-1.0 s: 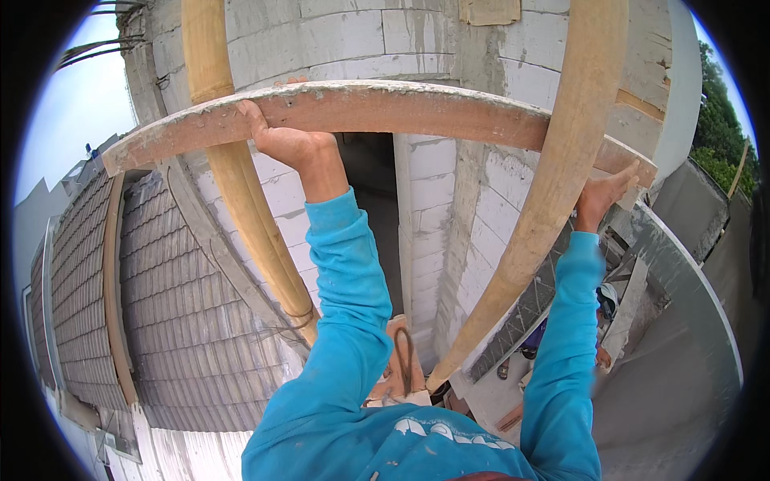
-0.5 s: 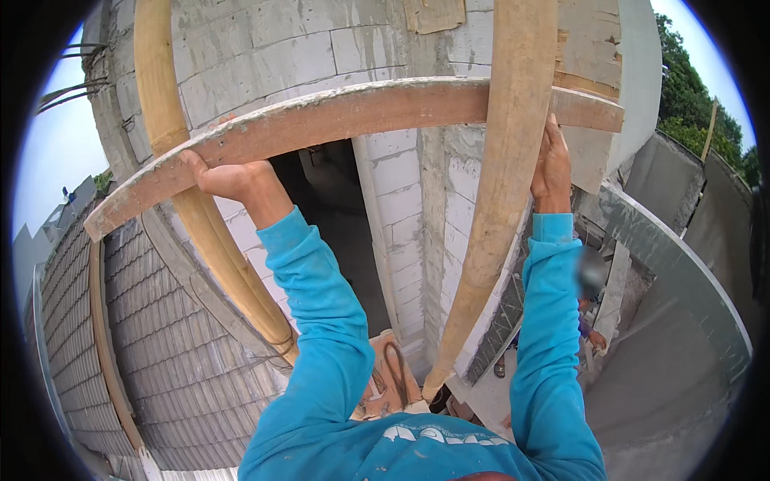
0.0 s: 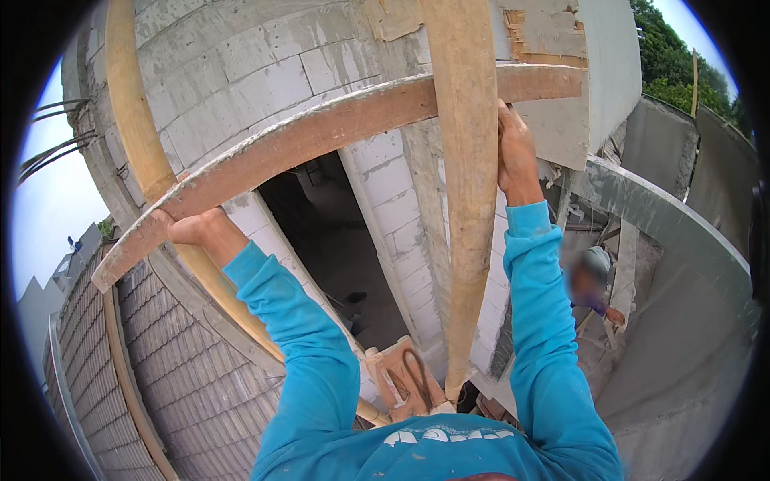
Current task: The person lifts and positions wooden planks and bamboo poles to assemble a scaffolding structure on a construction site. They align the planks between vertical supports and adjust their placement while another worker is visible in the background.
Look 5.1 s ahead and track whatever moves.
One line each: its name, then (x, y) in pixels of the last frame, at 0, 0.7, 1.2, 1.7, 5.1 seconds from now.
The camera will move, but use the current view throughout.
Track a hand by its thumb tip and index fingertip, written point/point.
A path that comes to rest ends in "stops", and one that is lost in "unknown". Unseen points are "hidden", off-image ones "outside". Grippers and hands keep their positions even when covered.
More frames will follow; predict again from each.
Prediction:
long reddish-brown wooden plank: (331, 127) (254, 166) (234, 139) (276, 89) (192, 114)
left hand: (154, 216)/(160, 189) (162, 203)/(168, 183) (151, 170)/(178, 153) (155, 134)/(190, 145) (188, 121)/(149, 103)
right hand: (501, 104)/(497, 101) (394, 116)/(383, 112) (388, 91)/(382, 87) (372, 57)/(377, 61) (475, 1)/(461, 1)

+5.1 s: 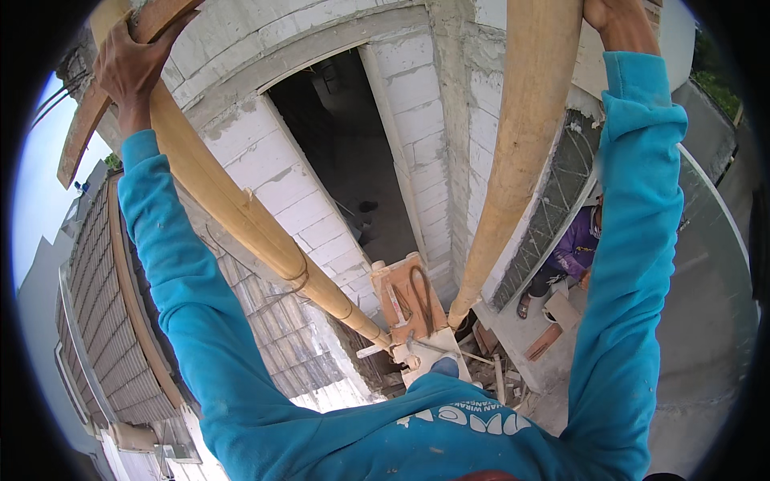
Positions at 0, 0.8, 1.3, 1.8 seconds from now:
long reddish-brown wooden plank: (174, 6) outside outside outside
left hand: (178, 23)/(132, 18) (196, 16)/(141, 12) (197, 18)/(142, 12) (159, 31)/(122, 28)

